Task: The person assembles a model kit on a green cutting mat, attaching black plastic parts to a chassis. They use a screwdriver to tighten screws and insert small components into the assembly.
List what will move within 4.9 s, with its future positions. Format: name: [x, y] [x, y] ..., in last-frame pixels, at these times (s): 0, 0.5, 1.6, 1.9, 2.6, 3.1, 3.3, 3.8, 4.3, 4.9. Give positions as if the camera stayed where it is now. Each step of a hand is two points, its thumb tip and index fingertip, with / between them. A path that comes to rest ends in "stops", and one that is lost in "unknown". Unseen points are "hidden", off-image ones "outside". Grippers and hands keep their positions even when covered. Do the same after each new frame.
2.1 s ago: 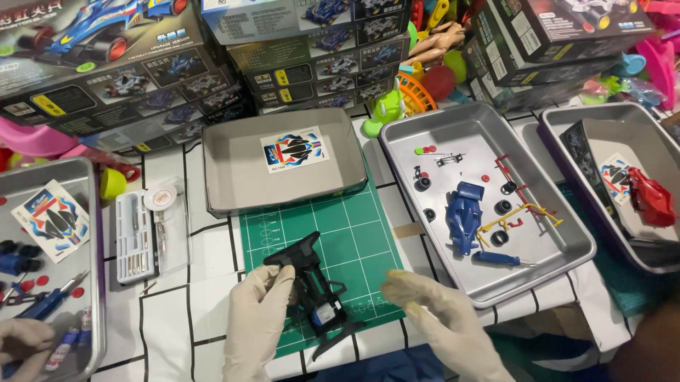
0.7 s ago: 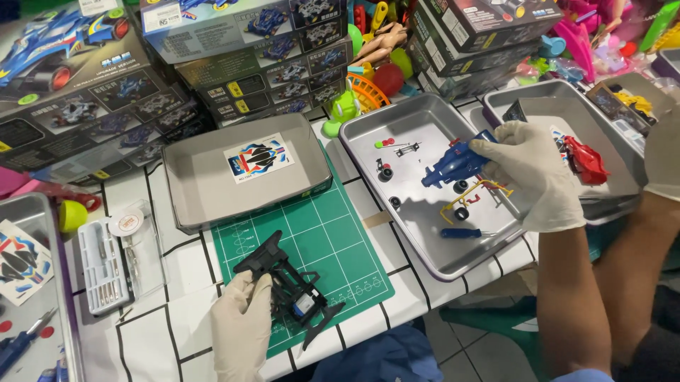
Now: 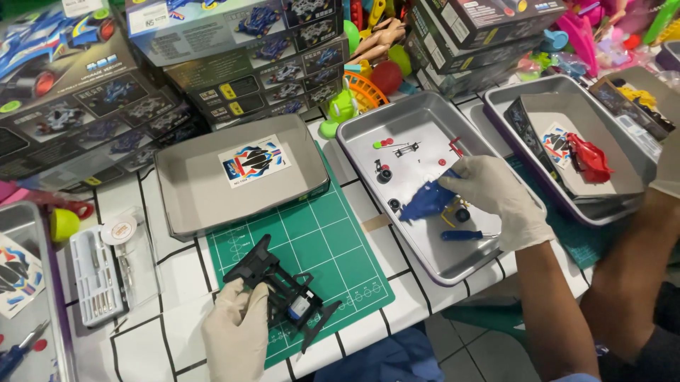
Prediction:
black wheel: [384, 175] [384, 175] [384, 175] [383, 177] [381, 182] [378, 188] [319, 262] [263, 361] [271, 356] [274, 367]
thin metal axle: hidden hidden hidden hidden hidden [424, 214] [395, 248] [299, 361] [296, 358] [319, 355]
left hand: [262, 286]/[243, 282] [265, 281]/[247, 273] [359, 298]/[343, 267] [387, 197]/[382, 201] [391, 180]/[388, 174] [378, 204]/[379, 189] [316, 281]/[303, 281] [250, 374]/[285, 341] [264, 370]/[286, 327] outside/[281, 336]
right hand: [442, 180]/[461, 193] [440, 165]/[468, 182] [458, 154]/[447, 158] [454, 181]/[432, 173] [443, 205]/[431, 194] [452, 224]/[433, 215] [405, 293]/[395, 290] [318, 355]/[321, 361] [324, 351]/[324, 348] [338, 345]/[336, 344]

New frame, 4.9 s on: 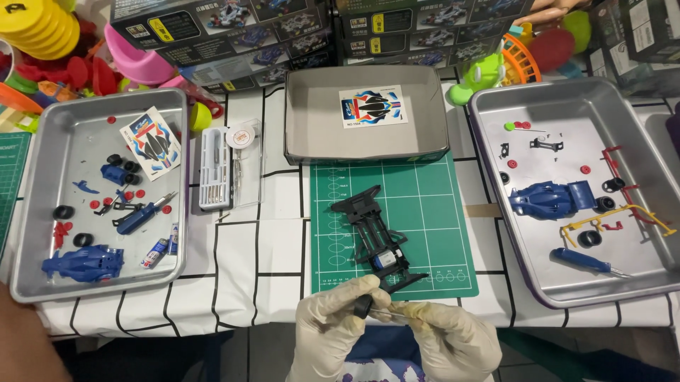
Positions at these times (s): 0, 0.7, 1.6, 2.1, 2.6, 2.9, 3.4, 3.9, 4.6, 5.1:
black wheel: [362, 306] [370, 304] [375, 299] [367, 294] [334, 317] [332, 317] [348, 326] [408, 312] [474, 296] [477, 301]
thin metal axle: [390, 313] [385, 305] [384, 303] [376, 301] [356, 317] [349, 324] [364, 328] [411, 292] [450, 284] [453, 287]
left hand: [363, 326]/[373, 281] [370, 317]/[376, 275] [383, 306]/[381, 274] [374, 304]/[371, 269] [342, 315]/[335, 290] [342, 325]/[330, 291] [351, 333]/[362, 301] [413, 333]/[407, 317] [388, 269]/[404, 208] [402, 282]/[365, 215]
right hand: [412, 312]/[410, 310] [411, 309]/[391, 292] [401, 316]/[388, 311] [385, 311]/[377, 304] [368, 332]/[364, 301] [359, 333]/[355, 311] [381, 334]/[378, 321] [410, 332]/[410, 309] [464, 305]/[469, 282] [464, 308]/[477, 292]

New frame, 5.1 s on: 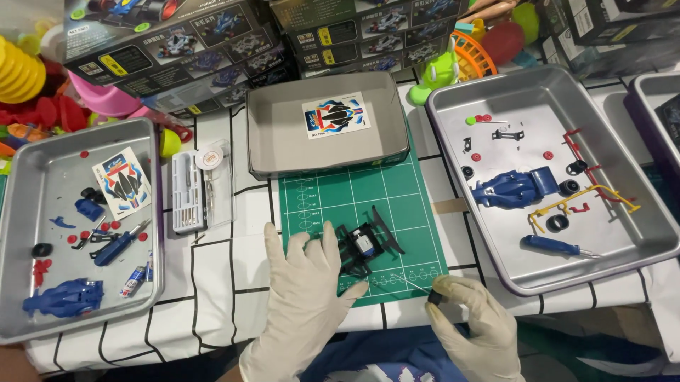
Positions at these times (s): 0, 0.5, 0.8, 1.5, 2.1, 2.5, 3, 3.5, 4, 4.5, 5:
black model car chassis: [342, 253] [349, 265] [347, 265] [346, 267] [349, 267] stops
black wheel: [436, 297] [422, 281] [421, 278] [415, 275] [399, 265] [395, 261] stops
thin metal axle: [415, 285] [398, 265] [396, 262] [392, 259] [383, 255] [382, 252] [380, 250] hidden hidden hidden hidden
small lime green gear: [471, 120] [471, 120] [471, 120] [471, 120] [471, 120] [471, 120] [471, 120] [471, 120] [442, 166] [408, 219] [369, 280]
left hand: [370, 285]/[326, 223] [369, 282]/[329, 230] [368, 282]/[327, 230] [367, 282]/[326, 232] [371, 282]/[327, 234] [374, 280]/[328, 236] [375, 281]/[329, 236] [340, 268]/[308, 215] [310, 334]/[273, 252] [279, 293]/[281, 274] [359, 292]/[357, 291]
right hand: [428, 305]/[438, 287] [411, 285]/[420, 273] [412, 284]/[420, 271] [409, 282]/[418, 269] [392, 272]/[401, 256] [389, 269]/[396, 259] [386, 265]/[392, 245] [474, 267]/[491, 245] [485, 123]/[468, 120] [472, 131]/[464, 124] [364, 292]/[366, 288]

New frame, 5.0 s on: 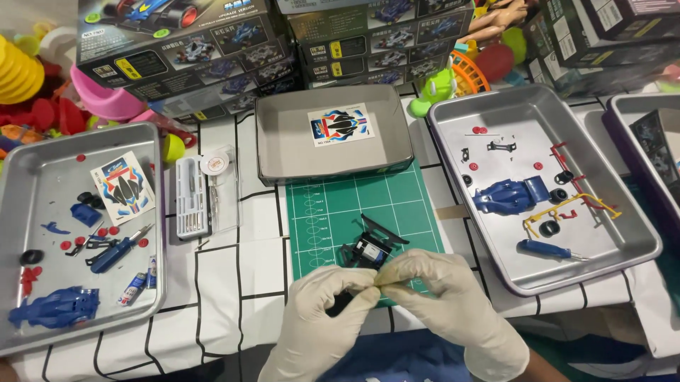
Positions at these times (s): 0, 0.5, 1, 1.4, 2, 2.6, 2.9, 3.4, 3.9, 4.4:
black model car chassis: [359, 263] [359, 263] [359, 263] [359, 263] [359, 263] [359, 263] [359, 263] [370, 273] [374, 273] [377, 274]
black wheel: [401, 262] [402, 264] [405, 261] [407, 261] [408, 257] [416, 259] [416, 259] [416, 258] [419, 256] [424, 255]
thin metal axle: hidden [383, 253] [386, 249] [387, 248] [387, 245] [391, 246] [393, 246] [394, 247] [396, 246] [402, 246]
small lime green gear: [376, 282] [355, 240] [360, 238] [359, 241] [365, 239] hidden hidden hidden hidden hidden
left hand: [377, 289]/[375, 287] [351, 236]/[359, 234] [356, 237]/[362, 236] [359, 237]/[362, 241] [362, 231]/[372, 241] [367, 232]/[372, 244] [366, 232]/[365, 247] [369, 232]/[369, 246] [370, 233]/[369, 247] [376, 235]/[372, 248]
right hand: [381, 289]/[384, 284] [399, 276]/[403, 250] [405, 269]/[408, 248] [404, 270]/[409, 254] [405, 267]/[413, 253] [415, 267]/[418, 251] [416, 266]/[418, 250] [414, 266]/[420, 255] [417, 262]/[421, 250] [427, 261]/[424, 244]

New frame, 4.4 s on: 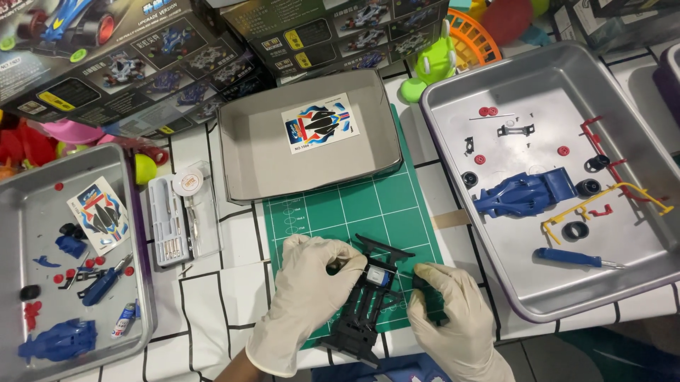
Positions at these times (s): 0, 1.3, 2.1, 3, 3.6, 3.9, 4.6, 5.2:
black wheel: [419, 280] [417, 278] [413, 278] [403, 279] stops
thin metal axle: [392, 271] [391, 268] [387, 270] [377, 270] stops
small lime green gear: hidden hidden [360, 258] [356, 261] hidden hidden hidden [350, 270]
left hand: [362, 260]/[359, 272] [359, 257]/[359, 270] [348, 259]/[356, 259] [348, 267]/[353, 268] [351, 270]/[354, 264] [354, 268]/[356, 266] [351, 270]/[353, 265] [344, 272]/[349, 266]
right hand: [422, 287]/[417, 269] [415, 288]/[416, 267] [411, 285]/[413, 265] [404, 289]/[408, 268] [402, 288]/[406, 271] [404, 287]/[407, 267] [402, 287]/[402, 272] [407, 282]/[401, 262]

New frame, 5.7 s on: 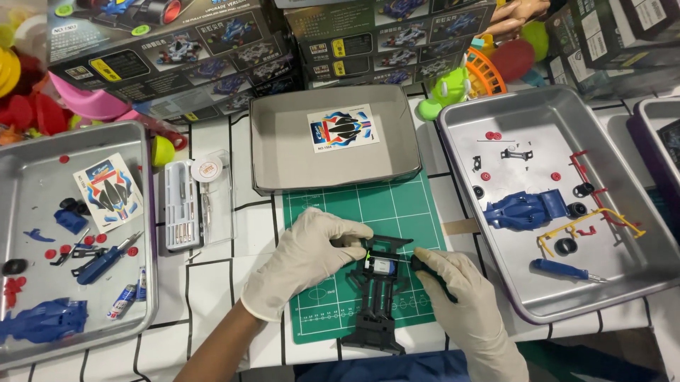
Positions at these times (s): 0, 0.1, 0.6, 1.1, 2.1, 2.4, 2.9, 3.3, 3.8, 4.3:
black model car chassis: [378, 293] [381, 294] [378, 295] [377, 295] [383, 295] [383, 295] [387, 297] [387, 298] [390, 269] [382, 257]
black wheel: [416, 263] [412, 260] [403, 254] [394, 254] [369, 241] [363, 247] [389, 274] [416, 316] stops
thin metal axle: [392, 260] [388, 258] [382, 254] [376, 254] [360, 247] [357, 250] [371, 271] [393, 325] stops
small lime green gear: [368, 256] [368, 257] hidden hidden [365, 259] [365, 260] [367, 263] [367, 278] stops
left hand: [363, 253]/[372, 235] [368, 264]/[369, 250] [369, 264]/[364, 254] [370, 266]/[364, 255] [363, 275]/[368, 251] [363, 276]/[367, 252] [362, 277]/[372, 254] [354, 254]/[372, 228] [336, 287]/[332, 256] [371, 342]/[361, 307]
right hand: [421, 275]/[419, 251] [421, 272]/[418, 248] [419, 273]/[416, 253] [417, 273]/[413, 254] [410, 272]/[408, 250] [406, 270]/[403, 250] [413, 268]/[406, 247] [404, 354]/[411, 312] [446, 296]/[440, 272] [443, 304]/[437, 274]

